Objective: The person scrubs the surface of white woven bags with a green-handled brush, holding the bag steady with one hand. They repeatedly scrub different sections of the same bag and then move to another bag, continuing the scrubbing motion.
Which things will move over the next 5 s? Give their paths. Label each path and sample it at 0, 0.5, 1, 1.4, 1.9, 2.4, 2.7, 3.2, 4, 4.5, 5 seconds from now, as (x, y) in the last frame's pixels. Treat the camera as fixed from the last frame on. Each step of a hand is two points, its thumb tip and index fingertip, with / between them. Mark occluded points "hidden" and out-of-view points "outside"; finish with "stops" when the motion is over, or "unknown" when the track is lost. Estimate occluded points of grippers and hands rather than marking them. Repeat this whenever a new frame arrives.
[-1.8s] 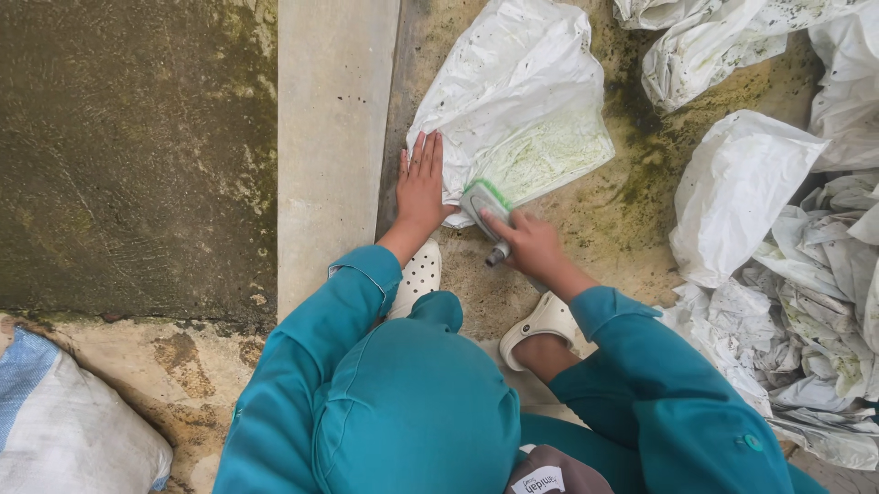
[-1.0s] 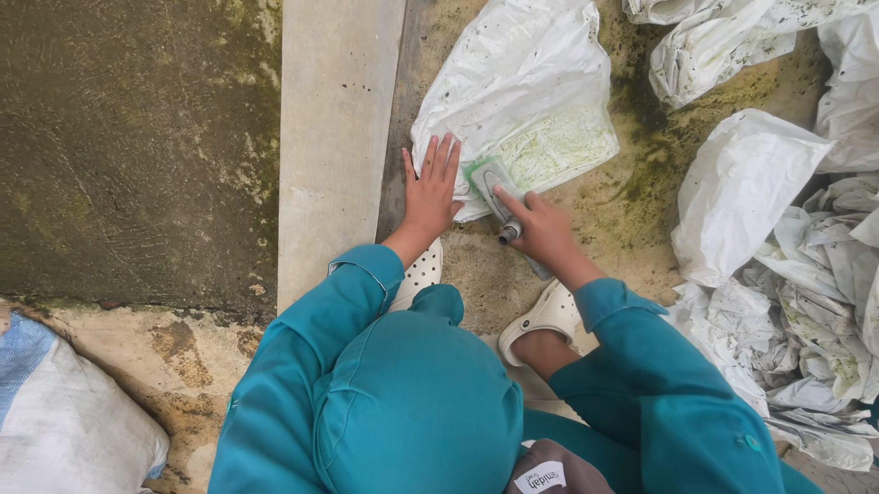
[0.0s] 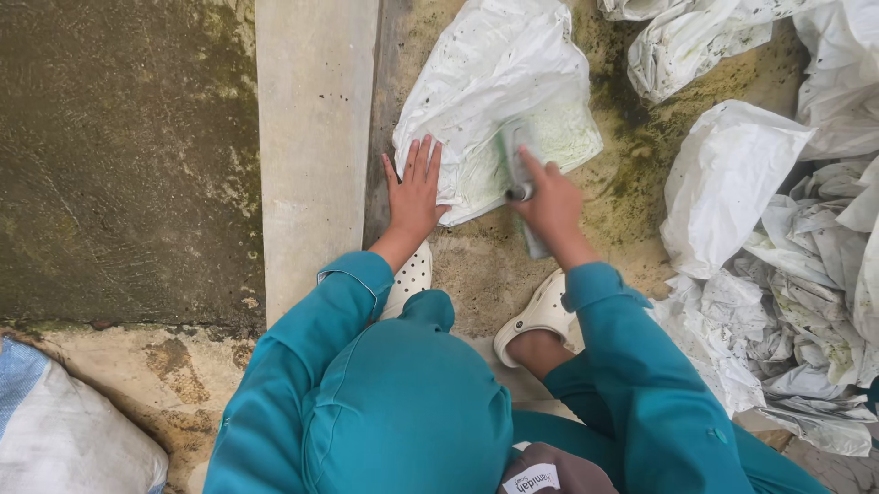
gray scrub brush with green bristles: (526, 188) (488, 231) (492, 214) (484, 234) (511, 229) (581, 192) (494, 230) (491, 235) (578, 189) (588, 146) (562, 153)
left hand: (444, 208)/(439, 145) (444, 209)/(439, 144) (445, 210)/(439, 145) (445, 209)/(438, 145) (458, 221)/(439, 147) (455, 220)/(439, 146) (453, 221)/(440, 147) (454, 219)/(440, 146) (453, 219)/(444, 157) (446, 218)/(422, 156) (447, 220)/(423, 156)
right hand: (509, 196)/(519, 151) (480, 250)/(468, 210) (483, 228)/(488, 191) (467, 244)/(483, 207) (495, 235)/(517, 203) (567, 192)/(592, 166) (485, 242)/(490, 211) (480, 252)/(484, 217) (560, 193)/(588, 162) (576, 149)/(606, 118) (540, 159)/(571, 126)

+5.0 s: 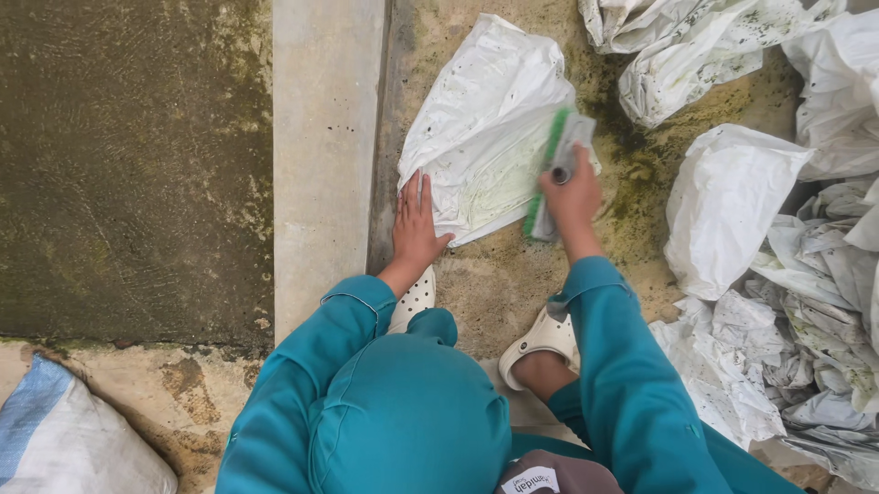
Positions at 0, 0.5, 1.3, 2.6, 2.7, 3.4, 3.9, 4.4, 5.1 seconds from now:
gray scrub brush with green bristles: (559, 174) (522, 173) (504, 157) (473, 187) (505, 157) (551, 183) (527, 101) (527, 106) (522, 173)
left hand: (450, 239)/(426, 178) (449, 236)/(431, 181) (437, 239)/(402, 187) (434, 239)/(404, 183) (434, 239)/(404, 182) (436, 238)/(408, 183) stops
right hand: (538, 180)/(567, 149) (502, 179)/(527, 145) (502, 176)/(502, 136) (465, 204)/(462, 165) (495, 168)/(505, 127) (536, 186)/(565, 158) (511, 100)/(538, 58) (506, 106)/(536, 72) (512, 188)/(519, 149)

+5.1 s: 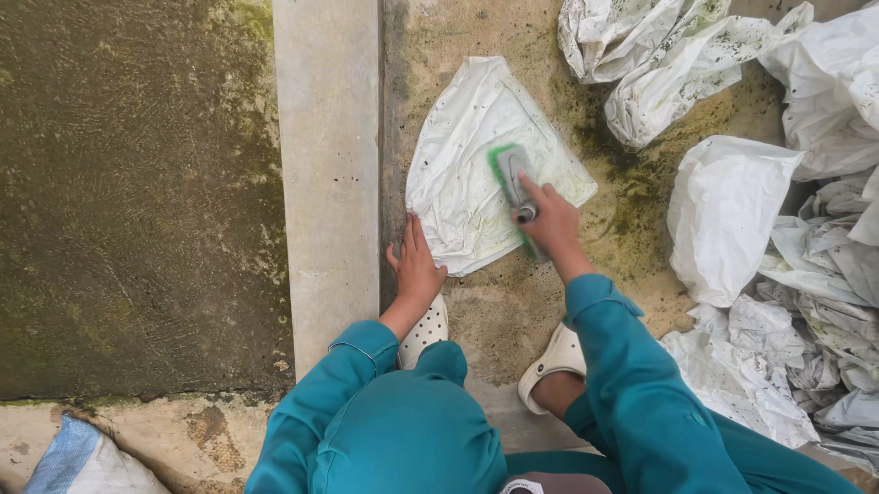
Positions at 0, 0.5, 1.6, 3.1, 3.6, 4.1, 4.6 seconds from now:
gray scrub brush with green bristles: (521, 199) (539, 223) (471, 215) (470, 163) (467, 181) (450, 193) (453, 214)
left hand: (442, 271)/(417, 219) (439, 261)/(415, 206) (444, 267)/(455, 238) stops
right hand: (512, 214)/(516, 177) (527, 222)/(555, 197) (479, 237)/(452, 206) (472, 182)/(455, 151) (469, 195)/(451, 168) (458, 210)/(430, 183) (462, 233)/(437, 201)

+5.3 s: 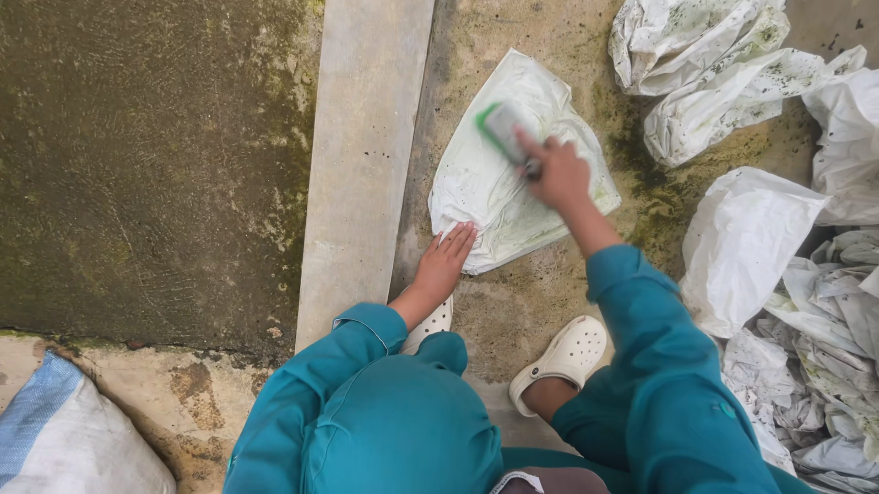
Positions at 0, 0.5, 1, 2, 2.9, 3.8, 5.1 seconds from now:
gray scrub brush with green bristles: (525, 155) (518, 196) (514, 225) (475, 204) (538, 183) (588, 251) (708, 275)
white bag with green stains: (519, 167) (522, 164) (520, 163) (517, 163) (517, 165) (532, 174) (577, 201)
left hand: (455, 259)/(475, 233) (457, 257)/(476, 233) (458, 256)/(476, 232) (462, 258)/(475, 233) (460, 260)/(474, 232) (456, 191)/(460, 190) (511, 293)/(523, 264)
right hand: (518, 174)/(515, 136) (522, 214)/(505, 177) (517, 243)/(501, 208) (475, 225)/(459, 193) (528, 200)/(533, 159) (602, 250)/(629, 247) (730, 268)/(736, 266)

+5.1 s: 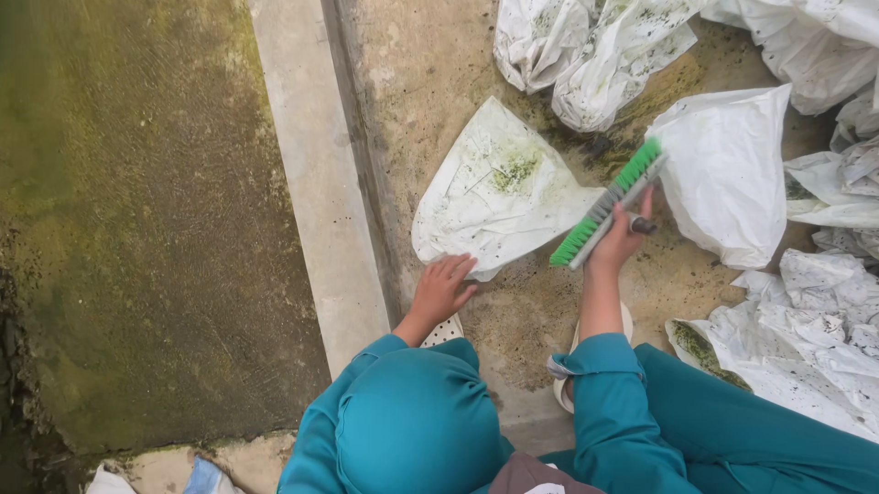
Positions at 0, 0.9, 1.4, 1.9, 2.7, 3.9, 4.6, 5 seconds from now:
gray scrub brush with green bristles: (610, 204) (488, 240) (494, 243) (511, 244) (498, 260) (535, 196) (479, 211) (479, 223)
white bag with green stains: (497, 192) (509, 215) stops
left hand: (477, 288)/(476, 260) (474, 279)/(446, 238) stops
right hand: (616, 191)/(637, 187) (484, 252)/(472, 228) (495, 265)/(487, 228) (505, 259)/(504, 227) (487, 268)/(496, 240) (525, 207)/(528, 174) (485, 229)/(462, 203) (491, 242)/(465, 217)

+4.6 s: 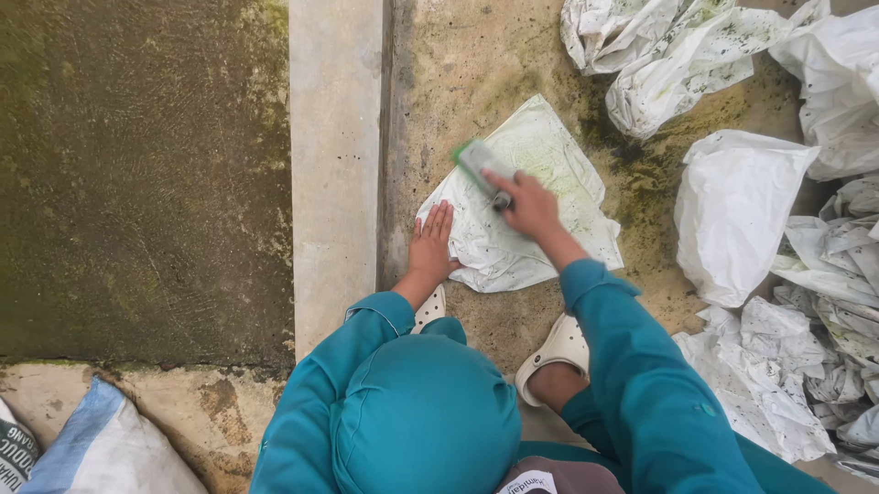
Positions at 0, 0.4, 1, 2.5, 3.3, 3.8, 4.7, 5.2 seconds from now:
gray scrub brush with green bristles: (500, 188) (496, 200) (546, 182) (497, 250) (495, 257) (508, 261) (566, 242) (554, 220)
white bag with green stains: (521, 202) (522, 201) (518, 200) (521, 198) (517, 197) (521, 199) (516, 186) (516, 174)
left hand: (463, 266)/(451, 208) (461, 268)/(450, 209) (460, 264)/(450, 206) (462, 265)/(449, 208) (457, 263)/(446, 207) (458, 265)/(449, 209) (440, 223)/(445, 172) (450, 220)/(430, 177)
right hand: (500, 209)/(484, 174) (503, 224)/(483, 190) (536, 196)/(542, 160) (491, 269)/(490, 232) (486, 270)/(490, 237) (499, 275)/(503, 242) (554, 245)/(587, 224) (539, 229)/(557, 199)

